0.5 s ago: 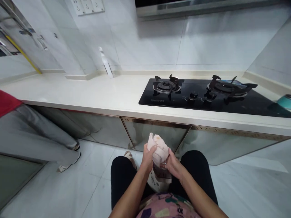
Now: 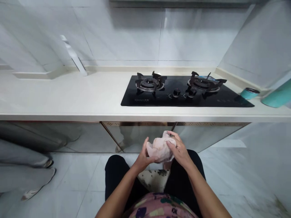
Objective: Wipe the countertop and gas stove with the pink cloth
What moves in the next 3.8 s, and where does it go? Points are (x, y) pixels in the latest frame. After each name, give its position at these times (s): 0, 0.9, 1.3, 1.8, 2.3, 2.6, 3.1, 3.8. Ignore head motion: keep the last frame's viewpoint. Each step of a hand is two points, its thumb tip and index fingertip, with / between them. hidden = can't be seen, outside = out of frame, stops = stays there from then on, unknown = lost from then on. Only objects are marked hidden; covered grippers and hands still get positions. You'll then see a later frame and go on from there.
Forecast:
pink cloth with purple stripe: (161, 148) (152, 159) (156, 153) (158, 114) (147, 114) (160, 116) (162, 116) (120, 119)
left hand: (159, 159)/(153, 141) (132, 147)/(132, 146) (128, 138)/(128, 138) (142, 99)/(138, 102) (127, 92)/(120, 94) (163, 96)/(161, 95) (180, 122)/(177, 108) (128, 115)/(125, 106)
right hand: (168, 142)/(165, 140) (165, 151)/(170, 151) (173, 142)/(173, 138) (172, 106)/(172, 102) (159, 109)/(158, 111) (175, 96)/(170, 97) (190, 93)/(186, 93) (180, 104)/(178, 104)

